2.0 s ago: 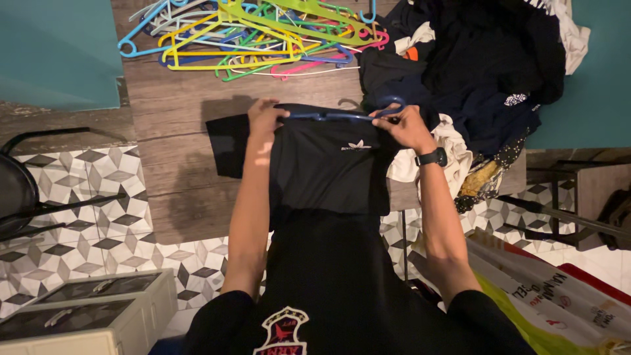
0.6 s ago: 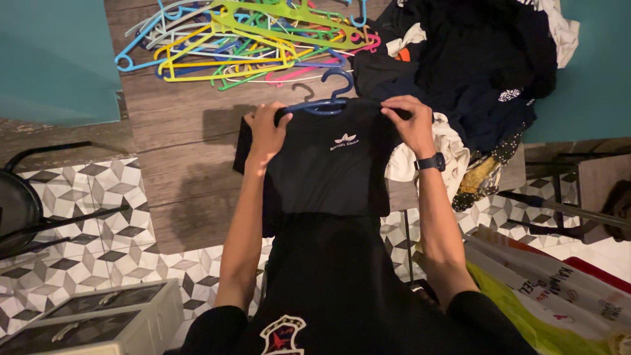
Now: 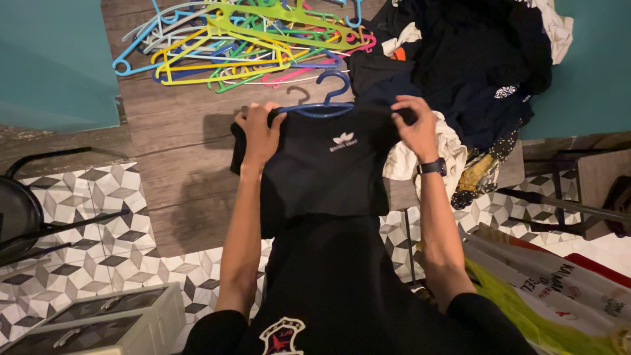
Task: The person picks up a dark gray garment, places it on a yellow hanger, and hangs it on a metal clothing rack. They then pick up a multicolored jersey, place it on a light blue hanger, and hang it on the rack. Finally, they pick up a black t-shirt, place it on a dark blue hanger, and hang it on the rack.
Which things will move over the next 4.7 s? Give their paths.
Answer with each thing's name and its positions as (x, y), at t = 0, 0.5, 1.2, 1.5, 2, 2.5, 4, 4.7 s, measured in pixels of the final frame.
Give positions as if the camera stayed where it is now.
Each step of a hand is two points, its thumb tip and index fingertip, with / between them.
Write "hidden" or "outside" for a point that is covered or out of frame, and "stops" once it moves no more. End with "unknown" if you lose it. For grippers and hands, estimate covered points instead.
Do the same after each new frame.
black t-shirt with white logo: (321, 163) (320, 167) (319, 172) (320, 170) (323, 168) (326, 171) (429, 178) (508, 228)
dark blue plastic hanger: (323, 106) (335, 108) (330, 113) (327, 114) (332, 114) (363, 115) (506, 187) (531, 217)
left hand: (284, 114)/(279, 108) (287, 117)/(284, 104) (310, 122)/(299, 110) (300, 120)/(292, 114) (306, 120)/(300, 116) (282, 123)/(273, 118) (315, 122)/(294, 85) (501, 180)/(512, 167)
right hand: (393, 115)/(396, 106) (375, 117)/(379, 111) (371, 121)/(374, 112) (384, 120)/(384, 113) (372, 123)/(378, 113) (404, 132)/(415, 127) (549, 232)/(567, 234) (561, 273)/(581, 278)

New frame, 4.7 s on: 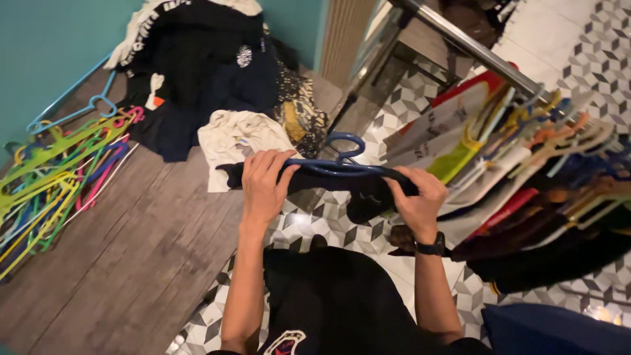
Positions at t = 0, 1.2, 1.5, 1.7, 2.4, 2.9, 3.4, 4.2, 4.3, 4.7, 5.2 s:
black t-shirt with white logo: (335, 184) (365, 178) (371, 177) (371, 179) (367, 186) (365, 179) (359, 174) (357, 180) (357, 179) (360, 186) (373, 180)
dark blue plastic hanger: (337, 166) (359, 147) (367, 158) (368, 161) (397, 154) (389, 149) (362, 141) (354, 146) (362, 154) (375, 164) (431, 155)
left hand: (298, 165)/(294, 152) (340, 144)/(333, 134) (347, 154)/(341, 144) (347, 157)/(341, 147) (339, 139)/(346, 123) (353, 133)/(348, 124) (322, 130)/(317, 122) (316, 139)/(311, 131) (327, 145)/(321, 136) (333, 152)/(328, 137) (311, 139)/(309, 131)
right hand: (388, 175)/(397, 169) (442, 169)/(444, 164) (410, 180)/(414, 163) (406, 178)/(413, 169) (440, 180)/(449, 175) (432, 179)/(442, 172) (442, 189)/(447, 181) (460, 194)/(470, 181) (431, 194)/(448, 178) (416, 188)/(426, 189) (470, 191)/(478, 197)

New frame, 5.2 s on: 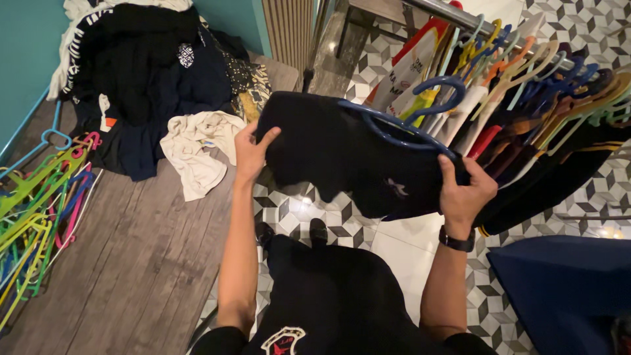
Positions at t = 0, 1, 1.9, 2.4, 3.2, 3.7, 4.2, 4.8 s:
black t-shirt with white logo: (347, 161) (357, 171) (336, 171) (323, 163) (298, 160) (307, 167) (328, 167) (376, 185)
dark blue plastic hanger: (400, 125) (368, 141) (344, 135) (312, 119) (317, 139) (347, 167) (364, 165) (390, 161)
left hand: (278, 130)/(275, 122) (306, 132)/(298, 105) (302, 124)/(291, 113) (269, 109)/(256, 103) (277, 122)/(268, 108) (249, 130)/(247, 126) (276, 118)/(265, 91) (405, 123)/(420, 123)
right hand: (444, 155)/(453, 160) (411, 161)/(423, 161) (412, 175)/(418, 168) (405, 184)/(413, 179) (355, 167)/(360, 162) (376, 193)/(383, 191) (385, 198)/(392, 197) (412, 194)/(420, 192)

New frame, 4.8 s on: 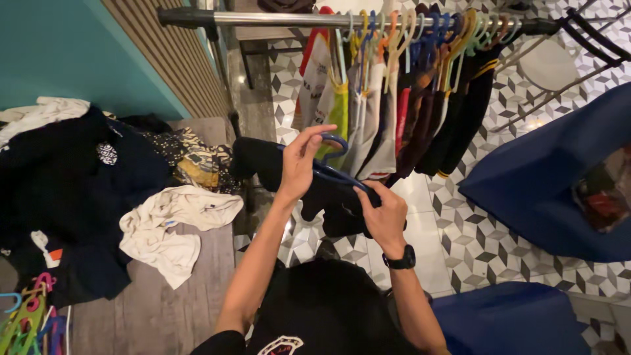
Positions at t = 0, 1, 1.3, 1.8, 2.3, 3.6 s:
black t-shirt with white logo: (323, 195) (339, 178) (335, 174) (325, 171) (318, 156) (301, 88)
dark blue plastic hanger: (325, 170) (340, 154) (335, 140) (324, 129) (325, 112) (324, 56)
left hand: (319, 135)/(333, 127) (301, 140)/(309, 123) (301, 121)/(314, 103) (301, 103)/(314, 90) (308, 81)/(314, 67) (315, 29)/(321, 17)
right hand: (358, 187)/(364, 182) (376, 185)/(378, 176) (369, 188)/(361, 167) (339, 191)/(338, 167) (336, 178)/(337, 152) (320, 108)/(330, 87)

